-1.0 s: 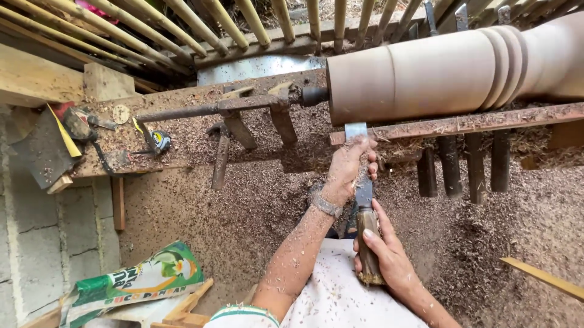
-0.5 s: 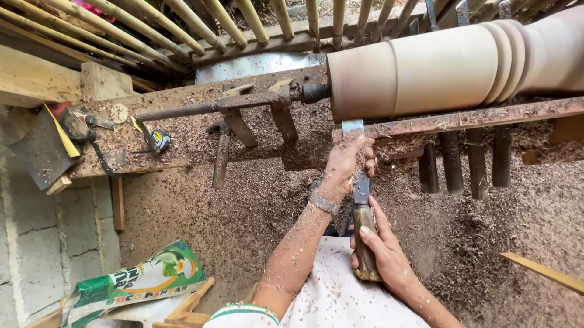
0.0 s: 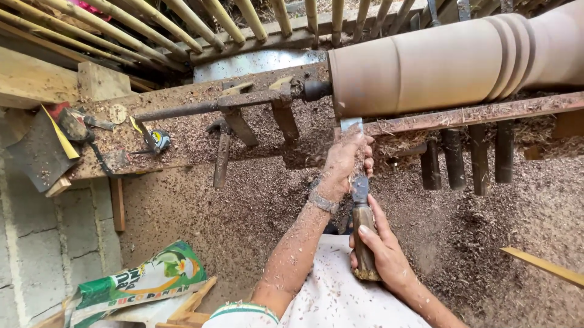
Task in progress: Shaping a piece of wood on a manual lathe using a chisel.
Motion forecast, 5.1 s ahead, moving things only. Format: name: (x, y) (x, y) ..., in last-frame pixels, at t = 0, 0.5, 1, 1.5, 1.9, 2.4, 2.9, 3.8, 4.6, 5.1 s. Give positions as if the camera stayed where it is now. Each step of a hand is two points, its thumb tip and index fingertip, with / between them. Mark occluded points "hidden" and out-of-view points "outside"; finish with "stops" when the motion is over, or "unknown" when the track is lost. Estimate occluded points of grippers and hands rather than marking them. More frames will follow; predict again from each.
wood-handled flat chisel: (360, 196) (358, 196) (354, 198) (414, 201) (424, 199) (421, 199) (417, 199) (413, 198) (412, 201) (420, 199)
left hand: (361, 135)/(371, 142) (359, 136)/(368, 142) (352, 138)/(362, 143) (415, 139)/(423, 142) (423, 135)/(429, 137) (421, 135)/(428, 138) (419, 136)/(425, 137) (414, 138)/(420, 140) (413, 136)/(420, 141) (422, 137)/(430, 141)
right hand: (364, 230)/(369, 197) (361, 231)/(367, 197) (357, 233)/(364, 199) (422, 235)/(424, 203) (434, 232)/(434, 200) (432, 231)/(432, 201) (428, 231)/(428, 200) (422, 232)/(422, 200) (422, 231)/(422, 200) (431, 232)/(429, 201)

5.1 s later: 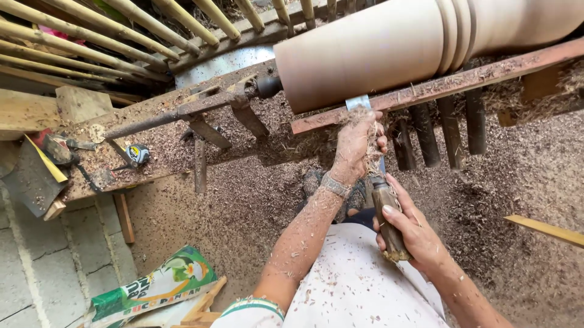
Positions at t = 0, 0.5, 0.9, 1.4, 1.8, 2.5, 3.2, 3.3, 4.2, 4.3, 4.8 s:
wood-handled flat chisel: (377, 178) (375, 177) (368, 180) (365, 182) (361, 182) (355, 185) (401, 179) (400, 178) (398, 175) stops
left hand: (371, 115)/(381, 118) (368, 115)/(379, 117) (365, 116)/(373, 118) (362, 117)/(370, 119) (355, 122)/(365, 121) (346, 123)/(356, 123) (397, 112)/(407, 112) (396, 112)/(405, 112) (391, 112)/(400, 112) stops
right hand: (386, 209)/(387, 178) (384, 210)/(386, 178) (378, 211)/(380, 179) (375, 211)/(376, 178) (369, 212)/(372, 179) (363, 214)/(365, 181) (413, 210)/(414, 178) (412, 209)/(414, 178) (409, 208)/(410, 176) (407, 208)/(408, 176) (404, 209)/(405, 177)

